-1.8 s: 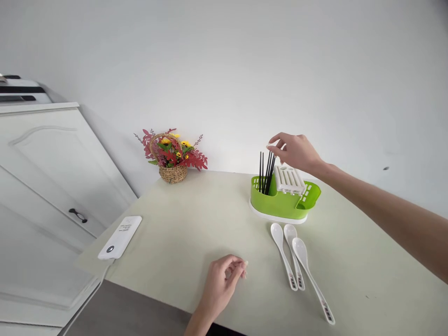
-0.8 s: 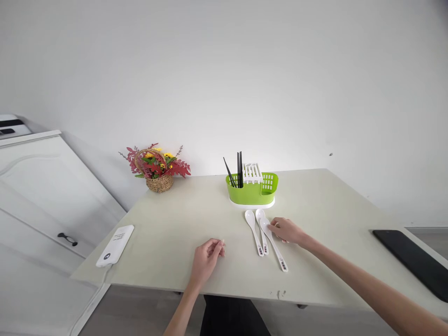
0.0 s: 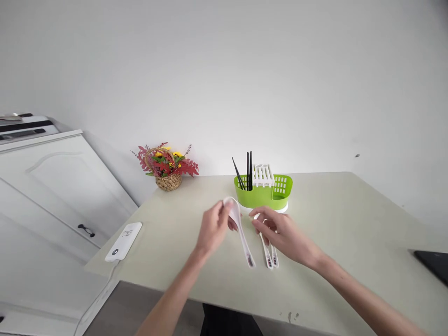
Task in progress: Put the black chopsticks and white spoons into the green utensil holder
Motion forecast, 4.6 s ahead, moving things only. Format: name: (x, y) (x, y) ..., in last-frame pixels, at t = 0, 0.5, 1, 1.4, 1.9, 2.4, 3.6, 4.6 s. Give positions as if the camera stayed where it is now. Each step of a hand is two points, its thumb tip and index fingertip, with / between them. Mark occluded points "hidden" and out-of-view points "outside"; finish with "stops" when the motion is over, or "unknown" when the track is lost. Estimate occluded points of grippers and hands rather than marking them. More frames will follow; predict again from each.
white spoon with patterned handle: (240, 231) (241, 179) (246, 188) stops
white spoon with patterned handle: (274, 254) (274, 254) (274, 254) (274, 254) (285, 246) (246, 264) (237, 188) (238, 188)
white spoon with patterned handle: (266, 251) (266, 251) (266, 251) (266, 251) (266, 251) (266, 251) (266, 251) (231, 239)
left hand: (232, 201)/(233, 213) (238, 172)/(241, 170) (243, 190)/(246, 182) (226, 231)/(228, 234) (230, 249)/(233, 256) (228, 230)/(230, 245) (231, 188)/(238, 184) (223, 237)/(223, 230)
right hand: (255, 222)/(254, 224) (307, 238)/(304, 236) (301, 242)/(299, 242) (278, 224)/(280, 226) (273, 221)/(279, 231) (241, 240)/(243, 242) unknown

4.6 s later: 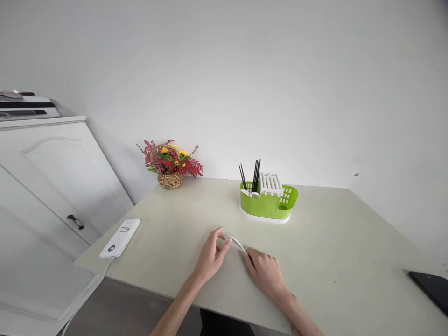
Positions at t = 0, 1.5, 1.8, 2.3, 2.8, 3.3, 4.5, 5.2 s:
white spoon with patterned handle: (237, 244) (240, 187) stops
left hand: (229, 241)/(229, 233) (231, 187)/(243, 186) (232, 188)/(246, 184) (213, 217)/(213, 213) (213, 245)/(215, 245) (212, 245)/(215, 247) stops

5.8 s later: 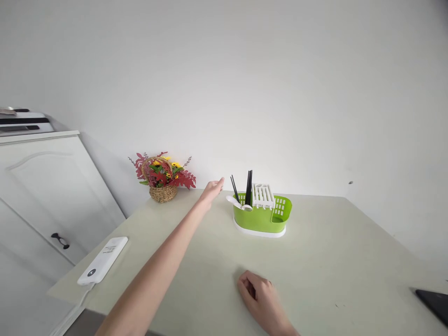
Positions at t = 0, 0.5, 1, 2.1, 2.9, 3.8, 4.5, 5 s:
bunch of black chopsticks: (248, 189) (248, 187) (239, 183) hidden (163, 243) (154, 263) stops
white spoon with patterned handle: (247, 208) (247, 208) (247, 208) (247, 208) (247, 208) hidden (250, 204) (249, 198)
white spoon with patterned handle: (237, 205) (237, 205) (237, 205) (237, 205) (237, 205) hidden hidden (245, 200)

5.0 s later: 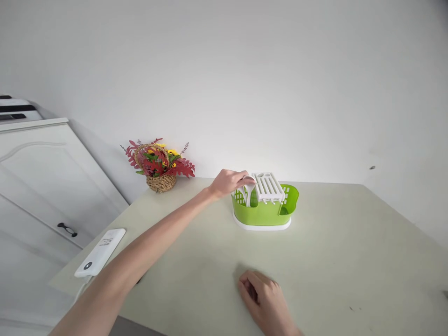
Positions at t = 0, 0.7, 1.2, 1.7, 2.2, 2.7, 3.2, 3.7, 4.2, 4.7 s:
green utensil holder with white rack: (264, 206) (264, 206) (264, 206) (264, 206) (264, 206) (264, 206) (264, 206) (265, 210) (217, 206) (191, 205)
white spoon with patterned handle: (249, 191) (213, 188) (196, 221) (187, 247) (195, 243) (169, 261) stops
white spoon with patterned handle: (245, 191) (210, 189) (194, 222) (183, 248) (190, 245) (166, 254) stops
white spoon with patterned handle: hidden (197, 202) (178, 241) (162, 254) stops
left hand: (254, 183)/(246, 183) (206, 161)/(201, 177) (200, 198)/(191, 214) (201, 224)/(186, 231) (200, 218)/(189, 230) (204, 221)/(196, 218) (197, 255)/(202, 238) (184, 274)/(186, 253) (178, 278)/(183, 264) (152, 274)/(156, 262)
right hand: (242, 282)/(245, 294) (241, 287)/(247, 300) (241, 289)/(246, 300) (241, 291)/(246, 300) (242, 290)/(246, 299) (243, 289)/(247, 300) (269, 260)/(269, 260) (283, 227)/(284, 212) (219, 218)/(229, 215) (206, 227)/(211, 212)

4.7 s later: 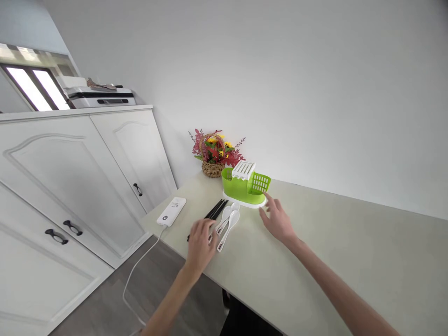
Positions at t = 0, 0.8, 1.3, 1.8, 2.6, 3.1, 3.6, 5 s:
bunch of black chopsticks: (210, 217) (210, 214) (205, 210) (257, 213) (289, 245) (284, 252) stops
white spoon with patterned handle: (228, 230) (228, 230) (228, 230) (228, 230) (228, 230) (228, 230) (240, 215) (351, 265)
white spoon with patterned handle: (226, 222) (226, 222) (226, 222) (226, 222) (226, 222) (226, 222) (237, 209) (342, 257)
white spoon with patterned handle: (221, 222) (221, 222) (221, 222) (221, 222) (221, 222) (221, 222) (229, 212) (328, 256)
left hand: (215, 230)/(218, 223) (209, 224)/(208, 221) (202, 222)/(202, 214) (259, 222)/(255, 231) (278, 267)/(283, 251) (240, 231)/(227, 219) (234, 219)/(223, 213) (337, 270)/(320, 268)
right hand: (261, 208)/(264, 197) (335, 261)/(333, 253) (334, 260)/(332, 253) (334, 261)/(331, 254) (337, 258)/(332, 252) (336, 259)/(331, 252) (336, 259)/(331, 253) (350, 255)/(340, 262)

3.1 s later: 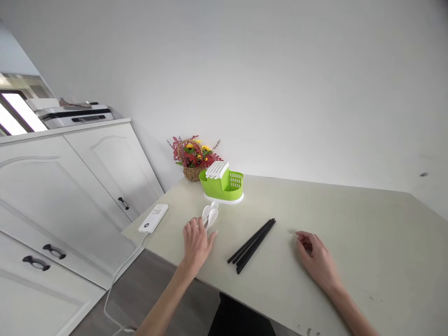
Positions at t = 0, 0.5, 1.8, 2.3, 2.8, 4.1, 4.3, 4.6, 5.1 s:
green utensil holder with white rack: (222, 186) (222, 186) (222, 186) (222, 186) (222, 186) (237, 185) (251, 186) (279, 190) (292, 197)
white spoon with patterned handle: (211, 218) (216, 215) (302, 242) (307, 247) (305, 248) (301, 258) stops
white spoon with patterned handle: (213, 208) (212, 209) (296, 238) (298, 238) (298, 243) (288, 254) stops
white spoon with patterned handle: (205, 215) (207, 213) (287, 239) (289, 237) (291, 245) (283, 251) stops
left hand: (216, 229)/(204, 220) (212, 219)/(203, 215) (296, 249)/(285, 251) (299, 249)/(286, 249) (298, 258)/(288, 252) (238, 174)/(235, 166) (256, 176)/(253, 167) (290, 182)/(287, 173) (253, 216)/(254, 219)
right hand: (299, 240)/(296, 236) (298, 241)/(296, 236) (303, 234)/(300, 242) (309, 235)/(309, 239) (310, 234)/(308, 238) unknown

